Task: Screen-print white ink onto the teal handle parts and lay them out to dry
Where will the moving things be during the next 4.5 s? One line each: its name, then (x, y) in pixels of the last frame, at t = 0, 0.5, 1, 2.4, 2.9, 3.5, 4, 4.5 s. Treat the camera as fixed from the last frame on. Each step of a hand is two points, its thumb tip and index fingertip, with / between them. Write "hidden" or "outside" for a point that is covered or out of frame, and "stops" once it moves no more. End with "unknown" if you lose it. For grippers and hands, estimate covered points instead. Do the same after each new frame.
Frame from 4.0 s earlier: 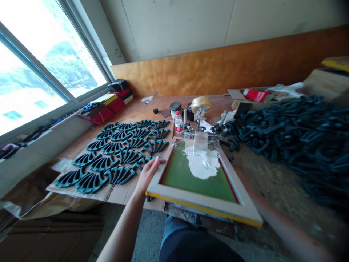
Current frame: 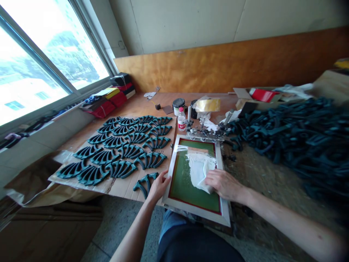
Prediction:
yellow-edged screen printing frame: (196, 177) (196, 179) (217, 124) (215, 123) (206, 156) (196, 178) (195, 177) (206, 152)
small ink squeegee: (207, 180) (195, 157) hidden hidden (209, 132) (202, 177) (204, 180) (208, 132)
teal and black handle part: hidden hidden (207, 176) hidden hidden (135, 191) stops
teal and black handle part: hidden hidden hidden (239, 173) hidden hidden hidden (207, 176)
left hand: (170, 177)/(168, 172) (171, 175)/(167, 169) (159, 119)/(169, 122) (147, 162)/(150, 166) (155, 140)/(167, 146) (168, 178)/(167, 170) (168, 177)/(167, 170) (157, 137)/(167, 141)
right hand: (209, 181)/(208, 187) (201, 164)/(195, 154) (215, 170)/(220, 171) (239, 175)/(240, 174) unknown

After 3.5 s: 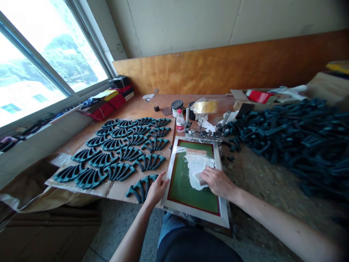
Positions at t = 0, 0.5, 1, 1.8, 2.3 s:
yellow-edged screen printing frame: (195, 179) (195, 179) (205, 153) (210, 124) (210, 124)
small ink squeegee: (201, 178) (203, 181) (206, 133) hidden hidden
teal and black handle part: hidden hidden (205, 177) (161, 187) (122, 203)
left hand: (167, 179)/(166, 172) (167, 178)/(166, 172) (156, 139)/(165, 143) (166, 186)/(170, 193) (130, 200)/(134, 206)
right hand: (207, 176)/(204, 180) (205, 182)/(200, 182) (230, 148)/(230, 150) (179, 199)/(177, 192) (159, 217)/(155, 205)

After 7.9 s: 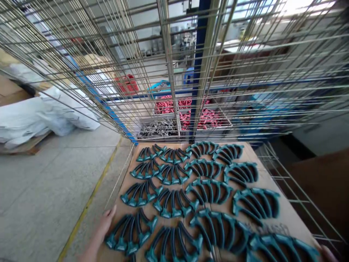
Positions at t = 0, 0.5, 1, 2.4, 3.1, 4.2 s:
hinged wire rack shelf: (174, 80) (174, 80) (192, 99) (204, 211) (196, 221) (195, 218)

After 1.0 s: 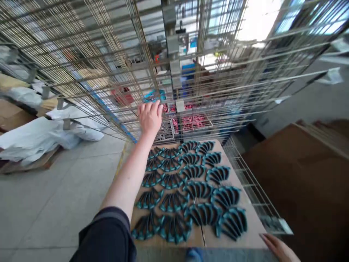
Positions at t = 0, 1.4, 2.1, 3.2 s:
hinged wire rack shelf: (177, 116) (188, 180) (186, 188) (186, 189)
teal and black handle part: hidden (176, 234) (250, 248) (256, 228)
left hand: (163, 108)/(159, 103) (174, 216)/(176, 212) (181, 238)/(182, 240) (183, 238)/(183, 241)

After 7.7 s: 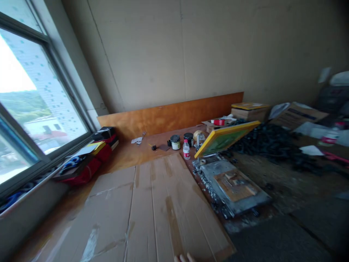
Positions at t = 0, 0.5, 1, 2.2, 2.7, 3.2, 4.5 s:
pink and black handled tool: (337, 158) (337, 158) (337, 158) outside outside stops
white paper scrap: (311, 151) (311, 151) (311, 151) (311, 151) (316, 150) (336, 148) (340, 138)

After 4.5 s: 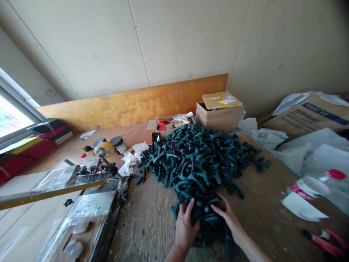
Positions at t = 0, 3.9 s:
bunch of teal and black handle parts: (203, 215) (176, 180)
left hand: (194, 223)/(191, 199) (185, 152)/(182, 152)
right hand: (214, 204)/(217, 194) (188, 175)/(187, 168)

